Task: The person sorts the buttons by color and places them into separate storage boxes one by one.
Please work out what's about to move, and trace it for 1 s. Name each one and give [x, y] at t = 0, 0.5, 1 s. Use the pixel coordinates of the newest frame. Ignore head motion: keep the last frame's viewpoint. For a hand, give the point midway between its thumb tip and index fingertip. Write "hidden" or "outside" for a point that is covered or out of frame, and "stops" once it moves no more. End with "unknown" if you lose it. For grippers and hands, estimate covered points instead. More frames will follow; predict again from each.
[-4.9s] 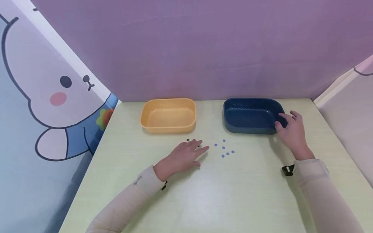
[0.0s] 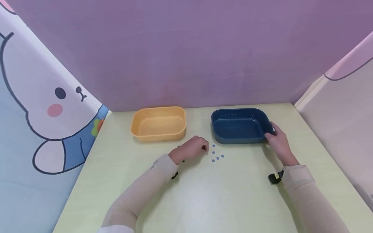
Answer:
small blue button: [207, 152] [213, 141] [219, 129]
left hand: [206, 152] [212, 140] [219, 129]

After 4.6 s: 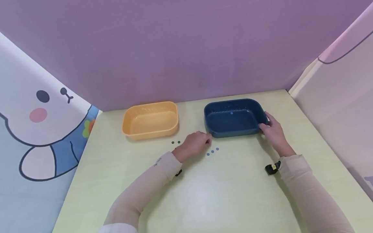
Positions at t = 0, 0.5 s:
left hand: [208, 144] [215, 135]

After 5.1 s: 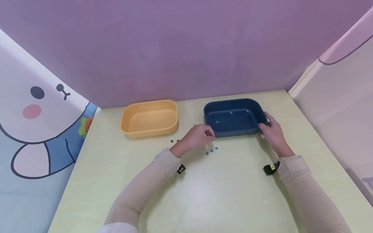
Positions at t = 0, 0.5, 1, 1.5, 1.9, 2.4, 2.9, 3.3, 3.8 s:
small blue button: [207, 153] [207, 153] hidden hidden hidden [208, 153] [213, 147] [216, 140] [218, 133]
left hand: [214, 139] [208, 150] [206, 155] [206, 156] [206, 155] [207, 153] [212, 147] [216, 140] [218, 132]

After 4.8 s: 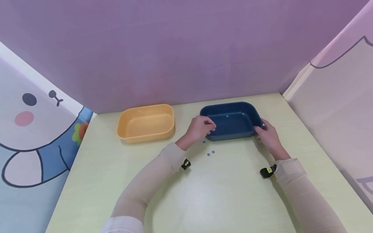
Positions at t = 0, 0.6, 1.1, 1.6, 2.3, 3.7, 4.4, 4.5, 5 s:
left hand: [214, 126] [214, 123] [214, 122] [212, 124] [210, 129] [207, 155] stops

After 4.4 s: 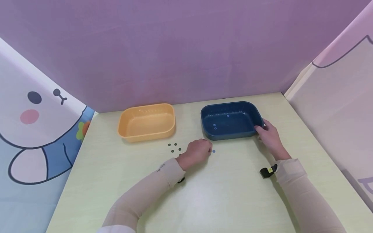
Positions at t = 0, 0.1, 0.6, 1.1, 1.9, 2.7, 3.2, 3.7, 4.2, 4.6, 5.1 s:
small blue button: hidden hidden hidden [210, 152] [214, 142] [216, 131] [216, 126] [215, 124] [214, 132] stops
left hand: [208, 153] [208, 153] [208, 153] [208, 152] [214, 142] [216, 130] [216, 126] [216, 124] [214, 124] [212, 126] [209, 132]

